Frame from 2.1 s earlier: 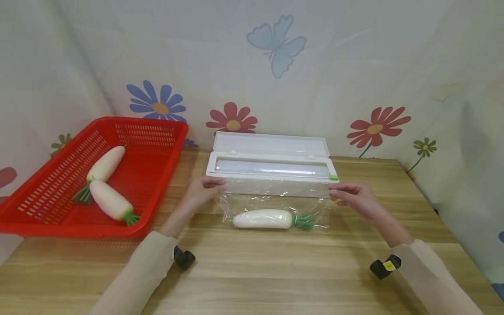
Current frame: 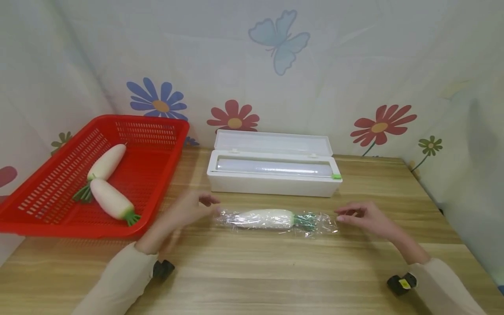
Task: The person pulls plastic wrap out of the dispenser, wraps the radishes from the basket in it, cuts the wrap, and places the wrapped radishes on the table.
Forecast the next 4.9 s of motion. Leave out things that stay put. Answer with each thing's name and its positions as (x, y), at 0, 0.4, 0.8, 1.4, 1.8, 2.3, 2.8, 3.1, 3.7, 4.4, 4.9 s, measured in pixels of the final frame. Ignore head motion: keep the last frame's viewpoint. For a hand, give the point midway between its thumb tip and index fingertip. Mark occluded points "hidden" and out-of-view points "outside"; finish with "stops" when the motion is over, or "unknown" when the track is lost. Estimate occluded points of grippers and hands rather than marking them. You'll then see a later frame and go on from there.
left hand: (219, 207) (224, 221) (219, 221) (221, 218) (222, 220) (222, 221) (223, 214) (223, 220) (225, 212) (227, 217) (227, 216)
right hand: (329, 215) (312, 223) (313, 229) (315, 221) (315, 222) (312, 227) (311, 219) stops

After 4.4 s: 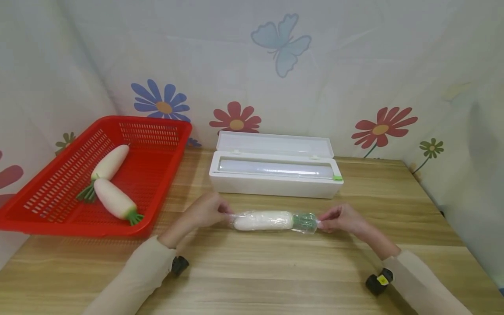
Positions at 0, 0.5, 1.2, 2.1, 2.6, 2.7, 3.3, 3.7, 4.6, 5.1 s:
white radish with green top: (272, 220) (273, 221) (272, 227) (271, 225) (270, 225) (270, 226) (277, 218) (322, 189) (360, 180) (356, 187)
clear plastic wrap sheet: (274, 221) (273, 222) (272, 228) (269, 226) (269, 226) (269, 227) (276, 219) (322, 189) (360, 180) (357, 189)
left hand: (229, 218) (229, 216) (225, 226) (220, 181) (213, 165) stops
right hand: (312, 222) (311, 222) (312, 228) (284, 216) (265, 223) (265, 224) (275, 216) (315, 189) (353, 178) (349, 185)

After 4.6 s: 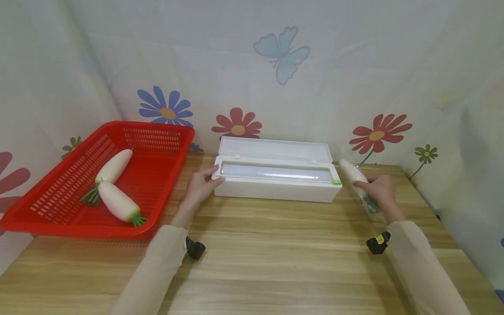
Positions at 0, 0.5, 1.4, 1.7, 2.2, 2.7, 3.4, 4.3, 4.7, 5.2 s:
clear plastic wrap sheet: (358, 184) (355, 192) (359, 194) stops
clear plastic wrap sheet: hidden hidden hidden hidden hidden (275, 174) (276, 174) (277, 172) (278, 170) (279, 163)
left hand: (217, 170) (217, 171) (223, 168) (228, 172) (233, 172) (228, 166) (229, 165) (228, 162) (226, 157) (222, 145)
right hand: (352, 182) (348, 189) (319, 174) (313, 179) (312, 181) (313, 174) (314, 174) (318, 175) (321, 171) (329, 156)

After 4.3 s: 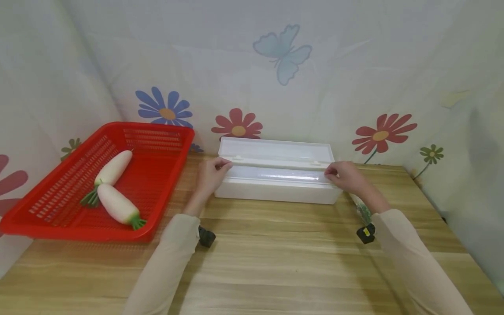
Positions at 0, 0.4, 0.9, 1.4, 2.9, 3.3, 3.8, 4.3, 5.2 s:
clear plastic wrap sheet: (278, 173) (278, 171) (280, 164) (283, 155) (291, 167) (287, 220) (280, 242) stops
left hand: (228, 163) (225, 159) (222, 146) (217, 128) (194, 150) (192, 237) (208, 287) (212, 289) (210, 290)
right hand: (319, 176) (322, 172) (330, 157) (343, 138) (394, 162) (385, 251) (350, 294) (333, 291) (330, 287)

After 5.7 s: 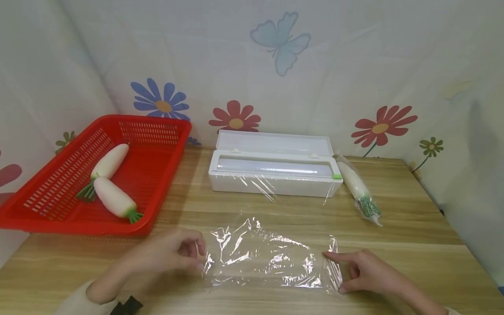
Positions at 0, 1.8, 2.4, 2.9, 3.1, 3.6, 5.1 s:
white radish with green top: (116, 199) (116, 197) (124, 178) (131, 161) (133, 153) (198, 171) (275, 232)
left hand: (199, 259) (119, 200) unknown

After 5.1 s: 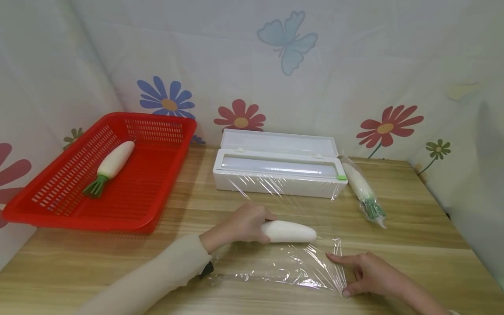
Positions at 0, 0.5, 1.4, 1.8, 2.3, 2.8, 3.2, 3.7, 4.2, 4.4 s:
clear plastic wrap sheet: (277, 239) (278, 239) (278, 237) (278, 236) (278, 236) (278, 235) (278, 232) (277, 231) (278, 222) (279, 218)
left hand: (268, 228) (269, 227) (237, 230) (220, 267) (208, 277) (211, 272) (213, 264) (214, 262) (214, 248) (216, 235)
right hand: (326, 270) (326, 270) (330, 270) (332, 284) (336, 293) (334, 292) (332, 290) (326, 289) (337, 262) (338, 248)

